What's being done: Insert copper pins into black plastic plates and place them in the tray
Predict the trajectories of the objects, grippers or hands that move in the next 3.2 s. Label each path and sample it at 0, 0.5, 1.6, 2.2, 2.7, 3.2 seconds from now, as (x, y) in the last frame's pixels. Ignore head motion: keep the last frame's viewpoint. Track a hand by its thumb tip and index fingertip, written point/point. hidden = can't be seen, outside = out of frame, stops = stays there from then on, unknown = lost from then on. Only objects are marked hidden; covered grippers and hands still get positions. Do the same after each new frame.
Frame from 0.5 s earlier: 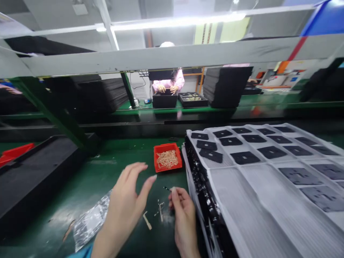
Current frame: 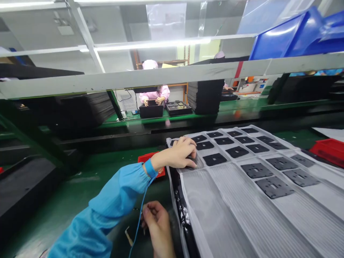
black plastic plate: (190, 158) (115, 179) (138, 217) (138, 221) (139, 218) (133, 220)
left hand: (195, 165)/(193, 160) (127, 179)/(125, 172) (139, 218)/(145, 215) (139, 220)/(146, 212) (136, 215)/(145, 215) (123, 212)/(129, 220)
right hand: (145, 207)/(143, 211) (156, 200)/(153, 204) (143, 212)/(144, 219) (144, 213)/(144, 220) (144, 214)/(143, 219) (142, 217)/(140, 222)

